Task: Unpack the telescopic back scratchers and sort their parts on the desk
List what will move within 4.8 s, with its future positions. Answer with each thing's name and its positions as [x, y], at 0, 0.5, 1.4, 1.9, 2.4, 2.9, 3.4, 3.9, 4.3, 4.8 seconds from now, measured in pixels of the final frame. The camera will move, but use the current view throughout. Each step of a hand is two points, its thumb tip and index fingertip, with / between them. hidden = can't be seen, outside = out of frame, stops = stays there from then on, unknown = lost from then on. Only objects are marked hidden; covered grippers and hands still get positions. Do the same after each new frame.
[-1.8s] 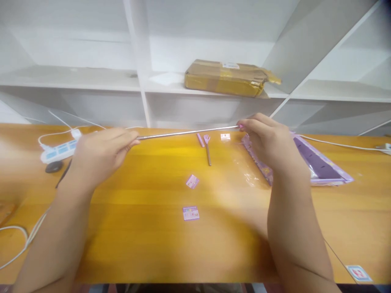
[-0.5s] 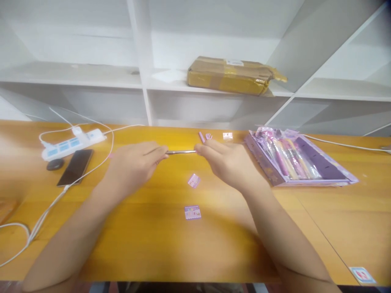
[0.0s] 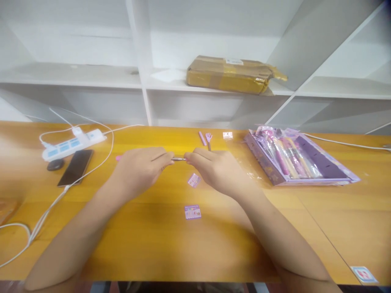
pink telescopic back scratcher: [171, 160] [171, 160] [192, 123] [197, 115] [206, 113] [207, 113] [210, 110] [205, 114] [208, 117] [190, 123]
left hand: [170, 160]/[169, 161] [167, 160]/[167, 160] [98, 128]/[98, 131] [102, 122]/[100, 123] [101, 122]/[102, 122] [102, 121]/[102, 121] [102, 121]/[102, 122] [98, 121]/[98, 123] [107, 126]/[104, 125] [121, 133]/[118, 132]
right hand: [196, 162]/[186, 161] [196, 166]/[190, 164] [308, 114]/[303, 123] [324, 112]/[312, 111] [343, 113]/[335, 105] [352, 107]/[336, 105] unknown

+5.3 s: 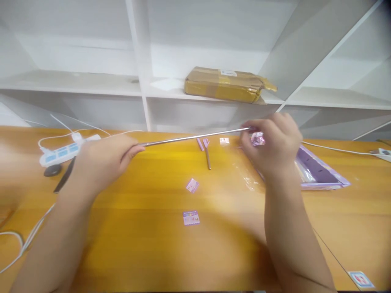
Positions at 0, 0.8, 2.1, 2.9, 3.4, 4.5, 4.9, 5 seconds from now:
pink telescopic back scratcher: [180, 139] [174, 161] [171, 167] [174, 136] [193, 120] [169, 130] [175, 139] [170, 150]
left hand: [137, 146]/[133, 147] [164, 169]/[157, 168] [171, 170]/[162, 169] [139, 138]/[135, 144] [76, 120]/[86, 126] [106, 131]/[112, 134] [132, 144]/[130, 147] [147, 152]/[142, 154]
right hand: [249, 131]/[244, 128] [210, 157]/[204, 155] [197, 171]/[189, 170] [245, 134]/[230, 135] [321, 112]/[310, 120] [262, 127]/[252, 128] [253, 129]/[241, 131] [238, 135]/[225, 137]

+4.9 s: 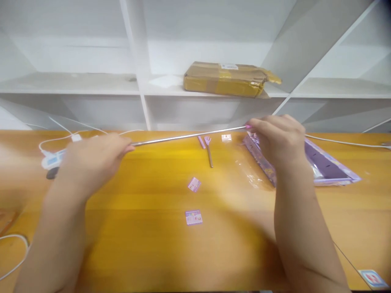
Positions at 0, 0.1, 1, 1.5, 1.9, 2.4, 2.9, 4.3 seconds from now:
pink telescopic back scratcher: [174, 138] [170, 149] [171, 155] [155, 169] [163, 171] [166, 174] [177, 183] [196, 204]
clear plastic sleeve: [232, 160] [232, 160] [232, 160] [232, 160] [232, 160] [237, 160] [228, 170] [158, 186]
left hand: [130, 145]/[128, 148] [146, 152]/[140, 155] [174, 169]/[169, 176] [157, 172]/[157, 178] [163, 176]/[164, 184] [166, 178]/[166, 186] [174, 198]/[178, 189] [169, 191]/[168, 197]
right hand: [256, 124]/[244, 128] [240, 132]/[227, 134] [227, 142]/[225, 139] [245, 171]/[250, 171] [249, 171]/[258, 170] [247, 173]/[251, 168] [240, 172]/[234, 169] [197, 200]/[190, 200]

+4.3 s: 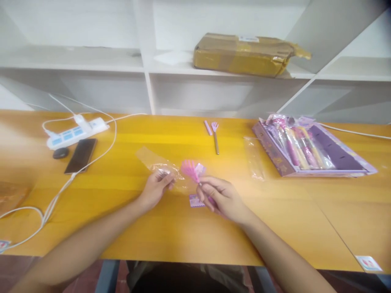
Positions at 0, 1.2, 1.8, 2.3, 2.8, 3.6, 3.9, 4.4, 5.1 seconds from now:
pink telescopic back scratcher: [202, 187] [192, 190] [192, 190] [194, 186] [192, 192] [187, 177] [187, 177] [182, 180] [183, 183]
clear plastic sleeve: [162, 169] [164, 164] [173, 173] [170, 170] [175, 176] [163, 165] [163, 164] [156, 162] [163, 165]
left hand: [174, 174]/[172, 180] [174, 177]/[174, 179] [178, 180]/[183, 183] [175, 174]/[178, 178] [181, 181]/[185, 185] [162, 161]/[166, 160] [159, 160]/[164, 159] [156, 162]/[163, 160] [169, 169]/[172, 171]
right hand: [203, 183]/[194, 184] [192, 188]/[187, 175] [190, 187]/[192, 170] [191, 187]/[192, 169] [190, 200]/[195, 167] [199, 180]/[199, 167] [197, 183]/[197, 168] [194, 189]/[191, 172] [188, 198]/[189, 174]

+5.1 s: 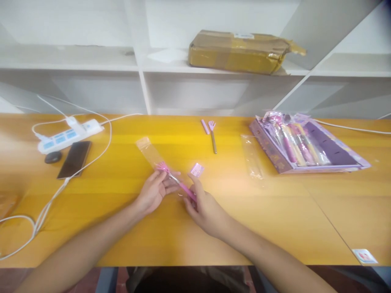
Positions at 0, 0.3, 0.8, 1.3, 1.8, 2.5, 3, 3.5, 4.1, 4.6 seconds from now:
pink telescopic back scratcher: [181, 185] [171, 180] [170, 178] [169, 176] [168, 174] [171, 172] [169, 172] [173, 175] [179, 172] [174, 167]
clear plastic sleeve: [160, 167] [155, 165] [157, 165] [158, 168] [163, 171] [169, 174] [169, 171] [172, 174] [176, 169] [172, 164]
left hand: [167, 170]/[170, 173] [157, 164]/[160, 164] [165, 171]/[168, 171] [170, 175]/[173, 177] [175, 179]/[178, 182] [179, 184]/[182, 187] [179, 184]/[178, 192] [183, 187]/[183, 183] [188, 198]/[188, 189] [187, 198]/[187, 185]
right hand: [187, 200]/[187, 175] [187, 202]/[184, 190] [187, 202]/[187, 199] [185, 196]/[186, 195] [188, 195]/[184, 192] [185, 194]/[188, 198] [182, 216]/[181, 200] [184, 204]/[182, 204] [185, 195]/[185, 188] [186, 193]/[188, 183]

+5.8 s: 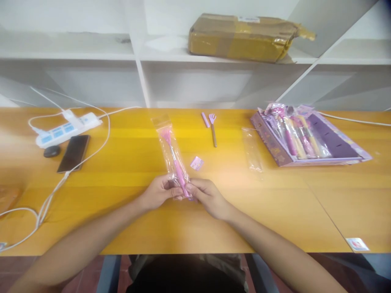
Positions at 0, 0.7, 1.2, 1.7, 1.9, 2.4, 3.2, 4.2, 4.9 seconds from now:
pink telescopic back scratcher: [176, 162] [177, 165] [163, 201] [171, 218] [172, 221] [174, 227] [174, 229] [177, 227] [178, 231]
clear plastic sleeve: [173, 159] [175, 162] [162, 196] [170, 213] [172, 217] [174, 223] [174, 225] [177, 224] [178, 225]
purple label card with white back: hidden hidden hidden [195, 194] [195, 193] [196, 182] [182, 190] [188, 180] [186, 186]
left hand: [185, 191]/[185, 188] [176, 178]/[180, 175] [157, 154]/[156, 156] [170, 167]/[170, 159] [174, 171]/[172, 168] [172, 181]/[181, 173] [177, 176]/[182, 170] [177, 178]/[182, 165] [178, 174]/[179, 171]
right hand: [187, 186]/[189, 199] [184, 195]/[185, 206] [187, 210]/[189, 209] [199, 200]/[200, 193] [200, 197]/[197, 188] [196, 185]/[193, 184] [190, 190]/[187, 193] [193, 184]/[185, 180] [190, 186]/[190, 187]

